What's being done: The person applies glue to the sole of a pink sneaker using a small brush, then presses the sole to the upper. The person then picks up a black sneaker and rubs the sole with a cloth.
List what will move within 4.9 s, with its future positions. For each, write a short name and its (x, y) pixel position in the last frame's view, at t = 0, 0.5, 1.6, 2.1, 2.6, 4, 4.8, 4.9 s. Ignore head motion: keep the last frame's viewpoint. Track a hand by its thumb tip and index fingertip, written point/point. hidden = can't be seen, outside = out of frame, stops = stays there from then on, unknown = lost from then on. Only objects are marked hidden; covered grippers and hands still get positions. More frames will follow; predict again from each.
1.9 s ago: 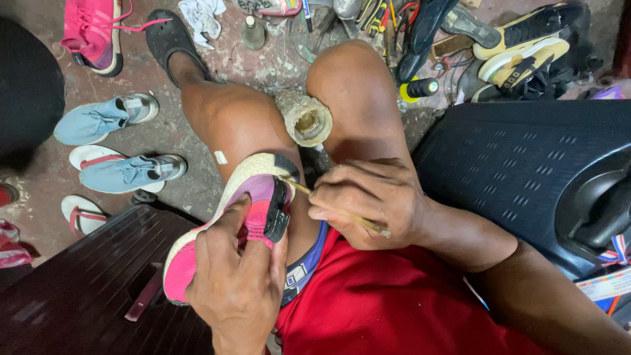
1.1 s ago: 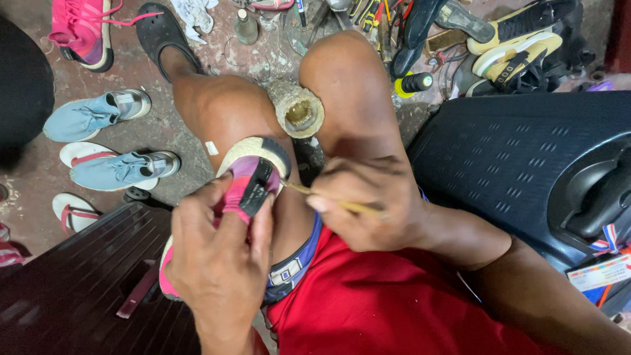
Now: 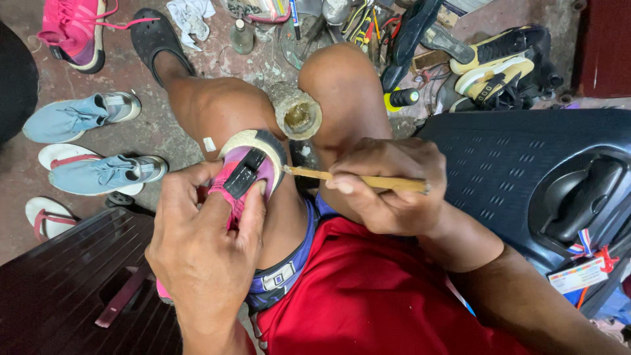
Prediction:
pink sneaker with black heel strip: (242, 182) (239, 181) (247, 184) (225, 207) (235, 187) (180, 246) (174, 218) (172, 210)
small wooden glue brush: (355, 180) (326, 179) (310, 182) (434, 118) (275, 154) (446, 26) hidden hidden
left hand: (261, 188)/(239, 177) (263, 184)/(239, 180) (266, 191)/(244, 180) (226, 198)/(206, 176) (250, 190)/(226, 181) (158, 255)/(150, 237) (157, 220)/(137, 218) (158, 215)/(135, 212)
right hand: (336, 171)/(343, 169) (304, 171)/(316, 167) (289, 186)/(297, 170) (419, 135)/(393, 111) (288, 163)/(303, 152) (424, 24)/(429, 11) (383, 82)/(384, 71) (390, 69)/(388, 57)

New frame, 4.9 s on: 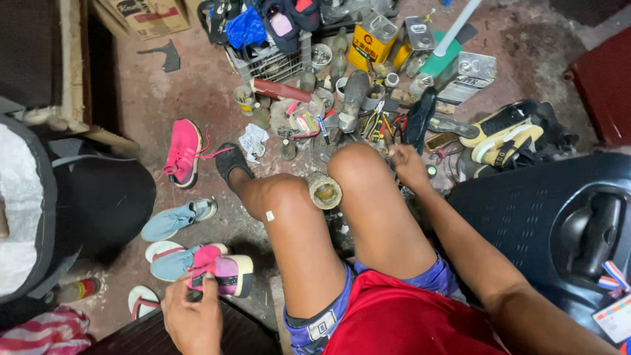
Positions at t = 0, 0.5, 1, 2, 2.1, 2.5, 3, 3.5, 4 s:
pink sneaker with black heel strip: (221, 273) (206, 246) (196, 245) (291, 95) (289, 101) (297, 98) (297, 104) (293, 116) (327, 142)
crusty glue jar: (325, 191) (323, 193) (324, 195) (304, 209) (305, 216) (305, 229) stops
left hand: (211, 277)/(195, 275) (199, 252)/(184, 249) (178, 242)/(165, 247) (278, 84)/(271, 84) (280, 83)/(271, 86) (289, 83)/(284, 85) (292, 83)/(281, 84) (285, 102)/(275, 99) (318, 132)/(319, 124)
right hand: (390, 150)/(387, 142) (332, 218)/(312, 172) (338, 211)/(325, 168) (321, 210)/(304, 192) (321, 213)/(305, 195) (318, 223)/(304, 209) (307, 230)/(303, 203) (305, 229)/(310, 222) (319, 149)/(301, 112)

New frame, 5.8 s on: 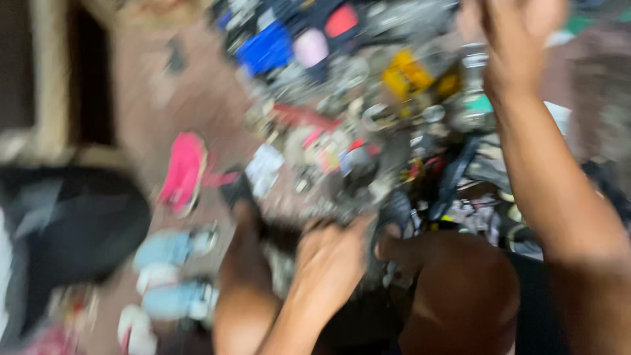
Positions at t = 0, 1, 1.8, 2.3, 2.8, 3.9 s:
pink sneaker with loose laces: (183, 175) (183, 175) (183, 175) (183, 175) (183, 175) (190, 198)
left hand: (355, 249)/(362, 219) (346, 279)/(336, 257) (294, 350)/(236, 334) (209, 339)/(210, 320) (187, 267)/(168, 256) (169, 207)/(165, 207)

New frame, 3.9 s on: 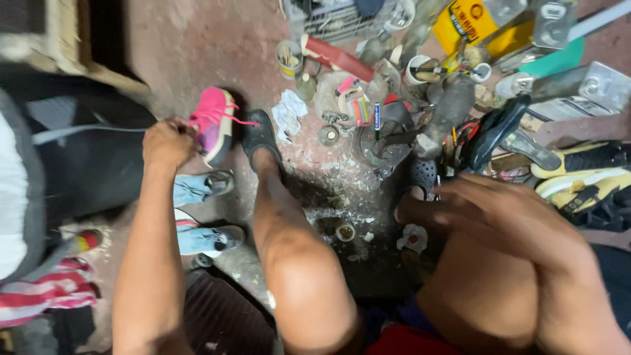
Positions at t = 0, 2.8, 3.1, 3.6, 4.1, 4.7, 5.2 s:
left hand: (194, 129)/(189, 128) (271, 159)/(259, 140) (232, 85)/(224, 64) outside outside outside outside
right hand: (443, 225)/(439, 191) outside (498, 79)/(489, 70) (491, 162)/(480, 158) (482, 166)/(472, 163) (474, 173)/(466, 167) (520, 136)/(500, 133)

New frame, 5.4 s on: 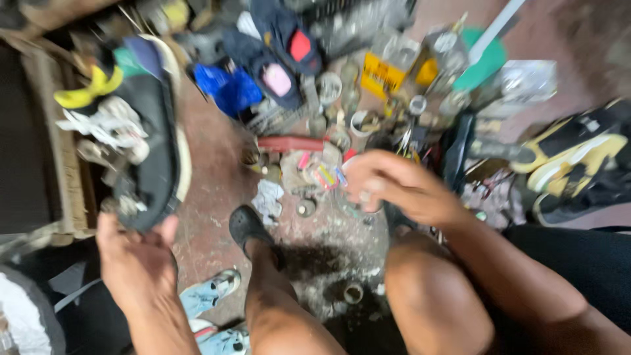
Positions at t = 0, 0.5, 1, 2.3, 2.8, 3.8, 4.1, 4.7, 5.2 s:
black sneaker with white laces and blue heel: (133, 133) (291, 197) (330, 182) (345, 144) (396, 128) (492, 104) (507, 120) (407, 105) (311, 184)
metal binder clips: (120, 204) (253, 252) (296, 245) (312, 235) (263, 239) (304, 128) (312, 118) hidden hidden
left hand: (105, 216)/(121, 202) (260, 292)/(235, 245) (292, 265)/(274, 238) (325, 253)/(306, 239) (259, 242)/(255, 227) (309, 123)/(304, 124) (323, 116)/(313, 117) (277, 82)/(289, 96) (214, 225)/(224, 212)
right hand: (373, 183)/(353, 174) (361, 131)/(290, 119) (381, 160)/(327, 150) (398, 125)/(346, 116) (484, 74)/(425, 63) (552, 38)/(488, 40) (555, 30)/(492, 31) (488, 67)/(431, 60) (344, 162)/(315, 144)

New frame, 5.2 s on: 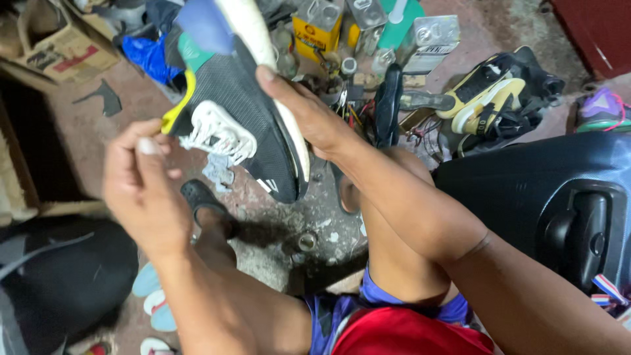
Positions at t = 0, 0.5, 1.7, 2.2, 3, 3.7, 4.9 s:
black sneaker with white laces and blue heel: (242, 104) (205, 221) (212, 310) (212, 308) (208, 307) (208, 304) (220, 298)
left hand: (144, 136)/(155, 128) (169, 256)/(160, 249) (195, 326)/(188, 339) (206, 320)/(194, 317) (212, 304)/(211, 295) (210, 302)/(206, 294) (214, 315)/(199, 294)
right hand: (269, 79)/(251, 81) (204, 202)/(203, 197) (217, 313)/(166, 257) (212, 300)/(159, 278) (210, 300)/(158, 290) (208, 284)/(165, 263) (188, 283)/(173, 250)

